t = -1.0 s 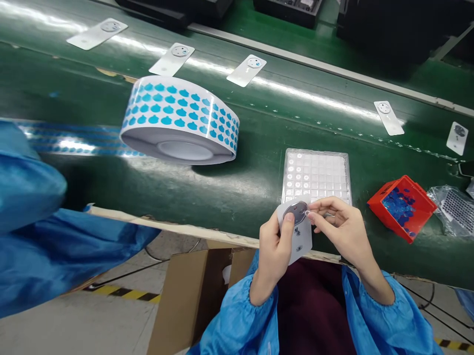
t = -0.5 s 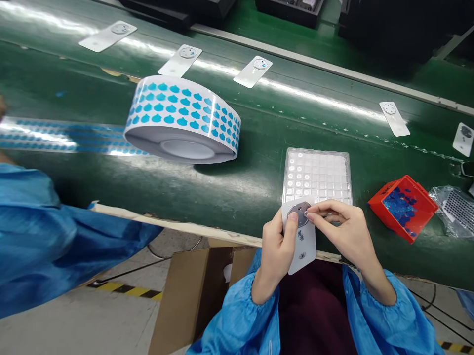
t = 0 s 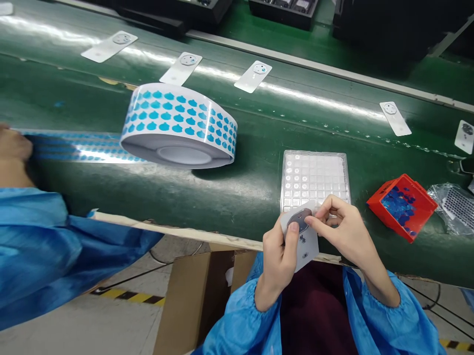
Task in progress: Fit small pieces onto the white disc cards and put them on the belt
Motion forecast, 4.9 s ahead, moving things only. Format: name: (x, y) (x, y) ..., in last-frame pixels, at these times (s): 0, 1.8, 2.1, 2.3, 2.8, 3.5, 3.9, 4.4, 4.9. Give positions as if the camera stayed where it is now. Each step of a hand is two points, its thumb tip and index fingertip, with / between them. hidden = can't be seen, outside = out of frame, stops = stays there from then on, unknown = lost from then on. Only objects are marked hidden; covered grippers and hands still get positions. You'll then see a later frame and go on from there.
white disc card: (302, 235) (364, 94) stops
white disc card: (253, 76) hidden (320, 75) (394, 156) (333, 217) (341, 237) (340, 237) (275, 212) (266, 216)

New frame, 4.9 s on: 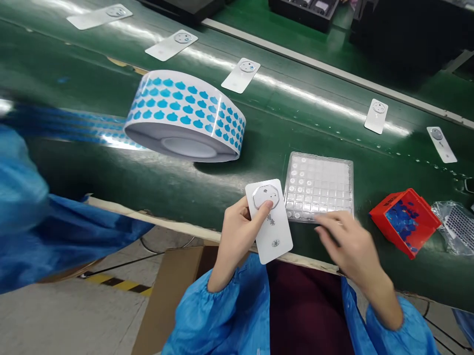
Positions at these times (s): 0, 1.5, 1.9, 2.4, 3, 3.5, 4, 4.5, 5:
white disc card: (269, 220) (304, 237) (309, 240) (352, 99) (375, 115) stops
white disc card: (241, 75) (241, 75) (241, 75) (241, 75) (284, 82) (346, 212) (334, 230) stops
left hand: (274, 201)/(269, 205) (306, 223)/(309, 213) (316, 231)/(319, 229) (341, 96)/(333, 93) (289, 77)/(280, 76) (352, 212)/(342, 197) (339, 233)/(338, 212) (337, 234)/(336, 217) (337, 231)/(337, 217)
right hand: (330, 225)/(320, 215) (315, 219)/(315, 217) (319, 222)/(334, 228) (361, 211)/(357, 208) (355, 210)/(347, 209) (369, 199)/(373, 193) (364, 213)/(359, 216) (354, 217)/(355, 218) (352, 217)/(351, 218)

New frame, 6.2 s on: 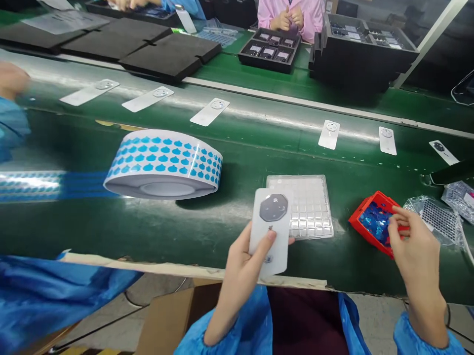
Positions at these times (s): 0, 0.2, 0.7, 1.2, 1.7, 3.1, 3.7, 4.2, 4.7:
white disc card: (270, 231) (245, 228) (237, 231) (241, 234) (265, 235) (279, 244) (304, 167) (313, 119) (313, 119)
white disc card: (210, 111) (210, 111) (210, 111) (210, 111) (210, 111) (210, 111) (210, 111) (249, 116) (329, 168)
left hand: (277, 229)/(275, 221) (254, 226)/(251, 218) (248, 229)/(249, 221) (252, 230)/(254, 224) (274, 235)/(278, 228) (285, 246)/(291, 233) (306, 167)/(303, 161) (265, 121)/(256, 113) (303, 187)/(313, 181)
right hand: (393, 219)/(391, 214) (390, 226)/(387, 225) (319, 218)/(318, 218) (290, 221)/(288, 227) (290, 220)/(294, 218) (292, 224)/(302, 218) (343, 197)/(344, 180) (328, 210)/(324, 194) (336, 204)/(334, 187)

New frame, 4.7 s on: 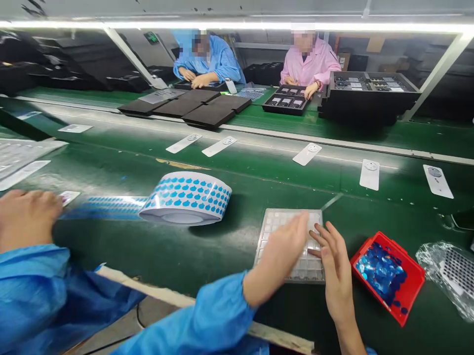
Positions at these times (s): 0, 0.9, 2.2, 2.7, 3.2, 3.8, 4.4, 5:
white disc card: (322, 207) (243, 323) (229, 335) (232, 294) (218, 289) (211, 295) (231, 305) (240, 303)
left hand: (296, 225)/(307, 219) (274, 285)/(275, 298) (265, 293)/(266, 314) (235, 266)/(239, 283) (222, 264)/(227, 280) (219, 269)/(227, 283) (244, 276)/(254, 287) (250, 279)/(267, 273)
right hand: (325, 248)/(327, 227) (293, 276)/(283, 275) (279, 292)/(271, 304) (389, 271)/(392, 265) (369, 275)/(375, 261) (273, 269)/(272, 275) (265, 272)/(265, 267) (263, 276)/(267, 276)

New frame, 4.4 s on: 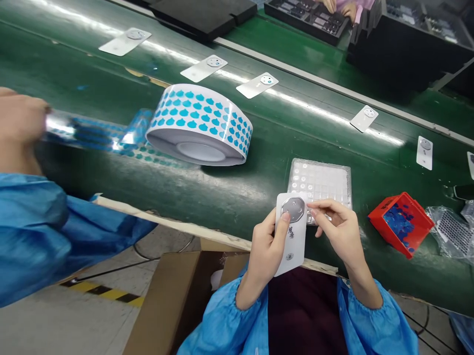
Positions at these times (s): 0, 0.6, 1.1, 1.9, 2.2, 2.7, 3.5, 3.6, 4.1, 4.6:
white disc card: (290, 233) (296, 232) (300, 229) (339, 216) (351, 110) (359, 110) stops
white disc card: (257, 85) (257, 85) (257, 85) (257, 85) (257, 85) (325, 84) (346, 232) (343, 233) (340, 238) (338, 237)
left hand: (289, 213)/(293, 224) (294, 217)/(303, 214) (298, 219)/(306, 216) (337, 193)/(334, 202) (343, 95)/(336, 101) (306, 98)/(297, 96) (350, 211)/(344, 203) (345, 213)/(343, 206) (341, 222)/(346, 216) (341, 223)/(342, 222)
right hand: (311, 211)/(307, 208) (308, 214)/(307, 216) (310, 215)/(310, 216) (352, 197)/(349, 198) (356, 205)/(366, 187) (346, 207)/(345, 191) (358, 208)/(355, 200) (357, 210)/(352, 203) (356, 214)/(354, 218) (351, 219)/(346, 223)

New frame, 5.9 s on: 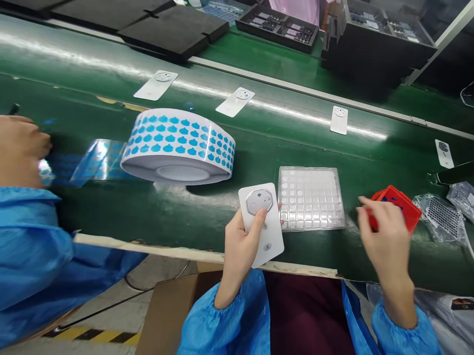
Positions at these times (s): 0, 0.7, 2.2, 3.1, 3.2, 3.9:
white disc card: (261, 224) (271, 231) (295, 234) (318, 115) stops
white disc card: (235, 102) (235, 102) (235, 102) (235, 102) (274, 98) (354, 193)
left hand: (268, 205)/(266, 203) (278, 212)/(279, 212) (298, 224)/(302, 216) (310, 103)/(302, 101) (294, 105)/(285, 100) (337, 198)/(334, 189)
right hand: (362, 211)/(357, 200) (304, 207)/(300, 209) (302, 215)/(313, 210) (340, 196)/(339, 182) (331, 201)/(336, 183) (361, 189)/(361, 177)

